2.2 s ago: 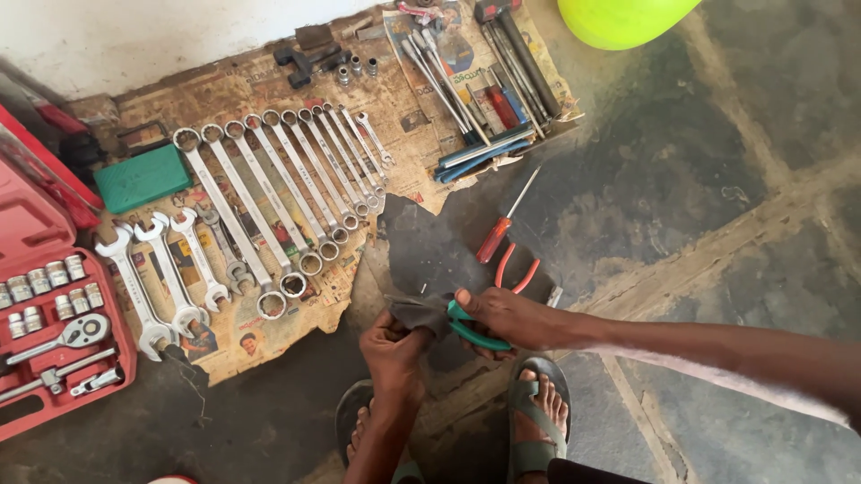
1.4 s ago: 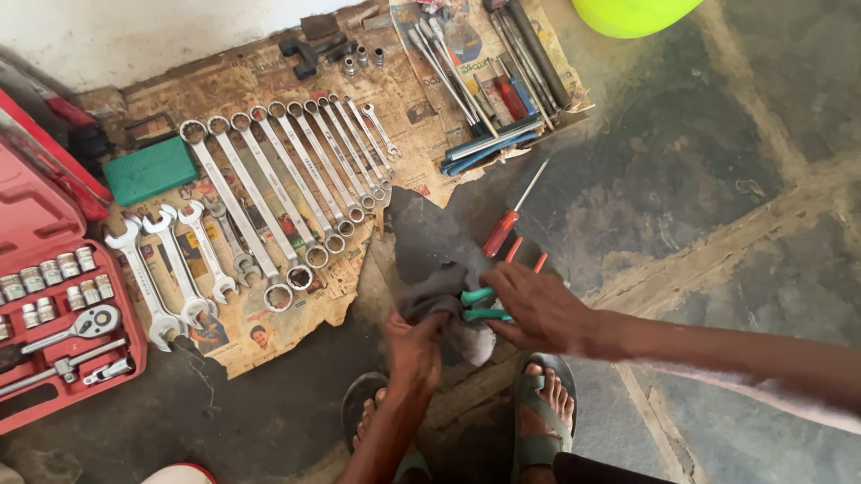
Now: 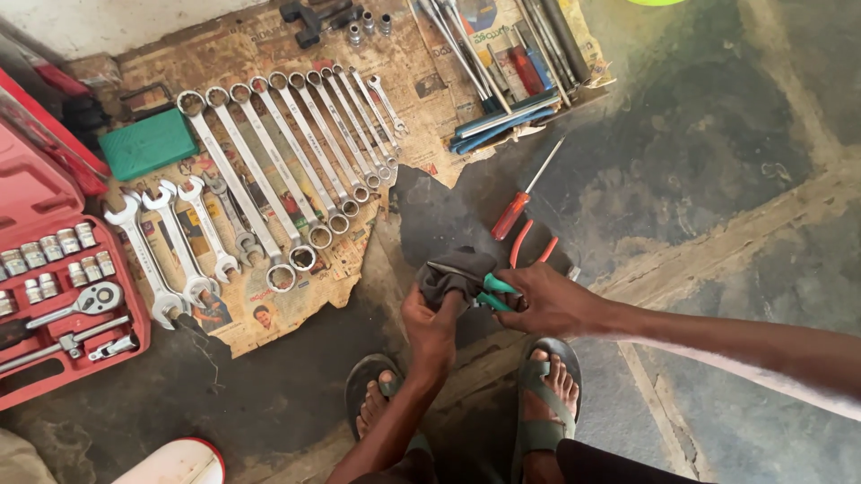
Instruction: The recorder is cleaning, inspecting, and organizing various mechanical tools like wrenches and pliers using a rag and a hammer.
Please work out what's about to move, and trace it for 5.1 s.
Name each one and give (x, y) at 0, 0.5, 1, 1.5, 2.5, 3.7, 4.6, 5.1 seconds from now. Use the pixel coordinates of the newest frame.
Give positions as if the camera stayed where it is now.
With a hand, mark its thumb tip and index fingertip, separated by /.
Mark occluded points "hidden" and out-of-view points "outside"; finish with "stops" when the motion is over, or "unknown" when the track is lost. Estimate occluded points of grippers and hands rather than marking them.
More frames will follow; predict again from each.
green-handled long-nose pliers: (486, 289) (475, 292) (480, 286) (489, 274) (493, 280) (482, 296) (494, 303) (482, 321)
grey cloth rag: (451, 274) (435, 275) (435, 292) (463, 280) (431, 264) (435, 300) (414, 318) (467, 351)
left hand: (456, 288)/(451, 271) (433, 279)/(437, 274) (440, 307)/(431, 280) (476, 294)/(447, 258) (446, 291)/(463, 266) (440, 287)/(437, 278) (393, 291)/(410, 286) (462, 314)/(473, 298)
right hand: (499, 317)/(507, 304) (484, 326)/(497, 309) (488, 326)/(495, 306) (499, 307)/(504, 284) (512, 313)/(515, 297) (498, 328)/(504, 306) (523, 315)/(507, 294) (490, 353)/(495, 337)

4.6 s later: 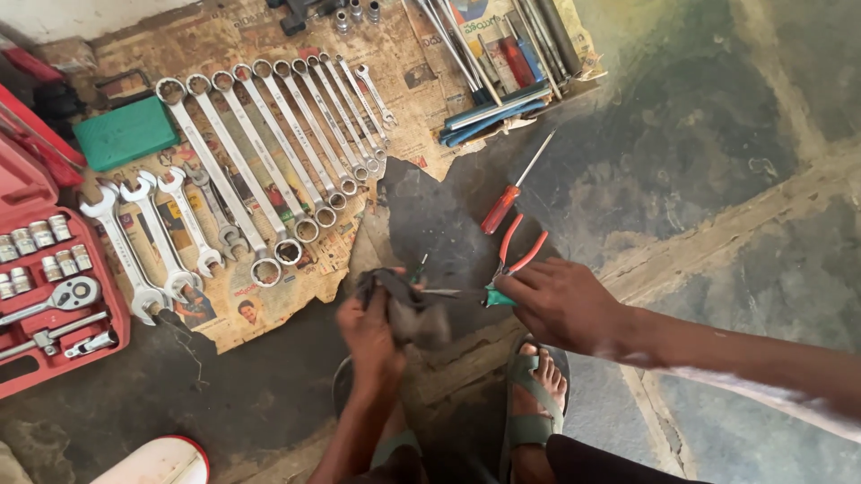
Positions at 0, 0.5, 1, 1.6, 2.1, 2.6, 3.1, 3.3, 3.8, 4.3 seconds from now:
green-handled long-nose pliers: (490, 294) (477, 312) (475, 280) (481, 307) (432, 80) (408, 91) (407, 91) (403, 90) (406, 82) (406, 82)
grey cloth rag: (408, 308) (461, 341) (463, 332) (472, 304) (451, 367) (452, 371) (451, 372) (451, 372) (454, 380) (471, 342)
left hand: (386, 281)/(403, 275) (456, 303)/(467, 288) (448, 302)/(464, 290) (475, 322)/(472, 297) (457, 377)/(458, 361) (455, 384)/(461, 364) (454, 383)/(459, 366) (452, 385)/(459, 365) (451, 377)/(458, 373) (426, 324)/(464, 318)
right hand: (518, 306)/(503, 285) (485, 344)/(490, 327) (475, 293)/(473, 287) (461, 302)/(476, 294) (422, 69)/(447, 82) (403, 80)/(415, 77) (400, 95)/(415, 81) (396, 100)/(412, 81) (480, 108)/(496, 113) (554, 259)/(552, 241)

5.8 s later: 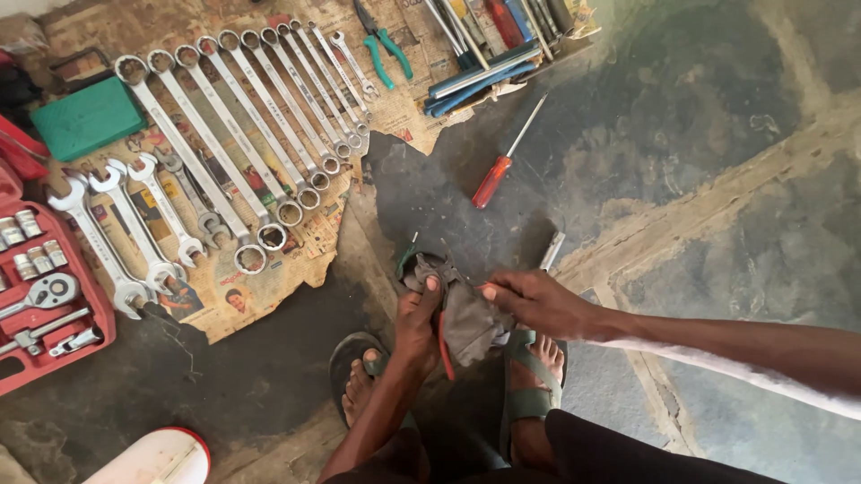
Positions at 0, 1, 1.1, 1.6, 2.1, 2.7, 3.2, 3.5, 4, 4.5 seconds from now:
grey cloth rag: (460, 309) (430, 277) (431, 273) (417, 278) (394, 294) (418, 305) (373, 326) (395, 287) (380, 288) (407, 284)
red-handled combination pliers: (455, 316) (465, 285) (468, 282) (459, 284) (455, 279) (469, 283) (526, 260) (496, 258) (469, 262) (479, 276)
left hand: (432, 276)/(448, 298) (427, 293)/(425, 272) (432, 286)/(429, 274) (408, 284)/(411, 291) (357, 285)/(372, 273) (391, 305)/(411, 296) (375, 322)/(382, 296) (411, 331)/(410, 304) (410, 306)/(404, 290) (427, 309)/(436, 286)
right hand: (484, 291)/(492, 309) (495, 280)/(493, 280) (491, 287)/(491, 283) (491, 293)/(492, 279) (480, 289)/(482, 278) (500, 270)/(501, 285) (531, 257)/(527, 280) (511, 253)/(505, 258) (502, 268)/(500, 256) (506, 277)/(508, 269)

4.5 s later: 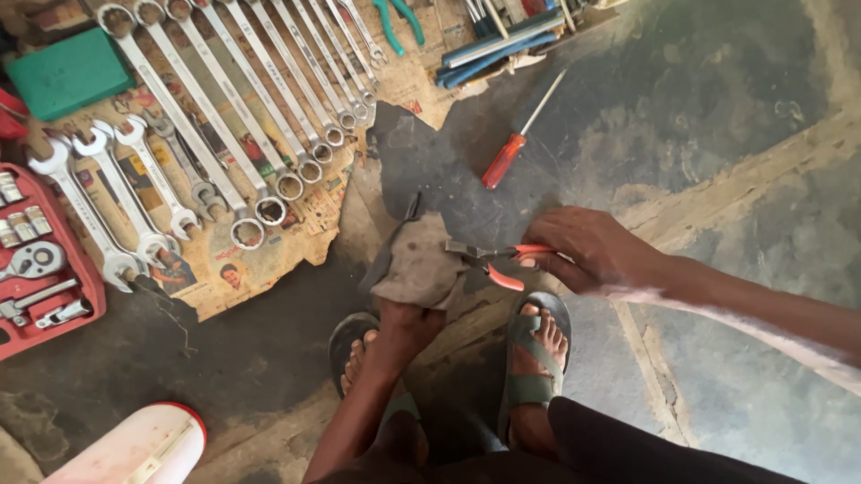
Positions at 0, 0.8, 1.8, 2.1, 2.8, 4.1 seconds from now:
grey cloth rag: (417, 263) (383, 263) (444, 278) (439, 277) (450, 298) (468, 287)
red-handled combination pliers: (496, 259) (524, 273) (516, 289) (522, 298) (516, 300) (495, 278)
left hand: (438, 291)/(449, 267) (404, 288)/(417, 265) (460, 300)/(466, 287) (432, 277)/(430, 274) (451, 318)/(450, 323) (481, 329)/(487, 308)
right hand: (527, 263)/(529, 254) (559, 271)/(560, 263) (542, 294)/(548, 281) (542, 313)/(544, 293) (541, 311)/(546, 292) (510, 321)/(505, 304)

